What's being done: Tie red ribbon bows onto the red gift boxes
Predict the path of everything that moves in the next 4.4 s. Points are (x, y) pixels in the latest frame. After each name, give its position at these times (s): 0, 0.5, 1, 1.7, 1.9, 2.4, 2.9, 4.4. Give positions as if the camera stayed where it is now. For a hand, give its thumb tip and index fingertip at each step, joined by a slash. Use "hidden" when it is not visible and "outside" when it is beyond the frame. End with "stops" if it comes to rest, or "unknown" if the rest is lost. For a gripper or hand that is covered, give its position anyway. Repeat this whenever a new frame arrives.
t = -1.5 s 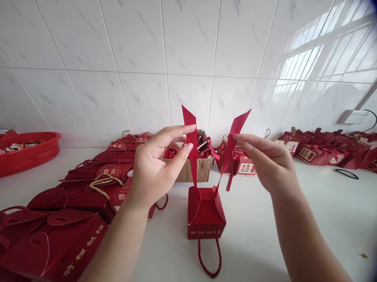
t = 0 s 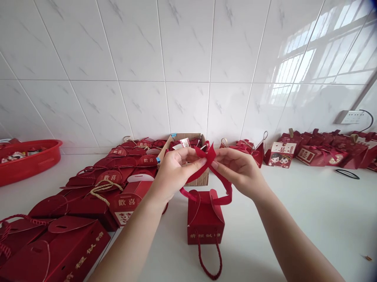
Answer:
red ribbon: (210, 161) (211, 166) (208, 173) (207, 167) (208, 162) (211, 174) (209, 202) (206, 205)
left hand: (209, 159)/(209, 154) (210, 162)/(209, 163) (204, 167)/(203, 162) (204, 155)/(206, 150) (202, 158)/(207, 143) (183, 172)/(186, 167) (150, 195)/(138, 206) (196, 208)/(190, 201)
right hand: (214, 164)/(208, 158) (213, 161)/(208, 161) (221, 166)/(209, 175) (218, 166)/(206, 168) (220, 165)/(207, 162) (246, 171)/(242, 178) (268, 206)/(270, 214) (217, 196)/(224, 207)

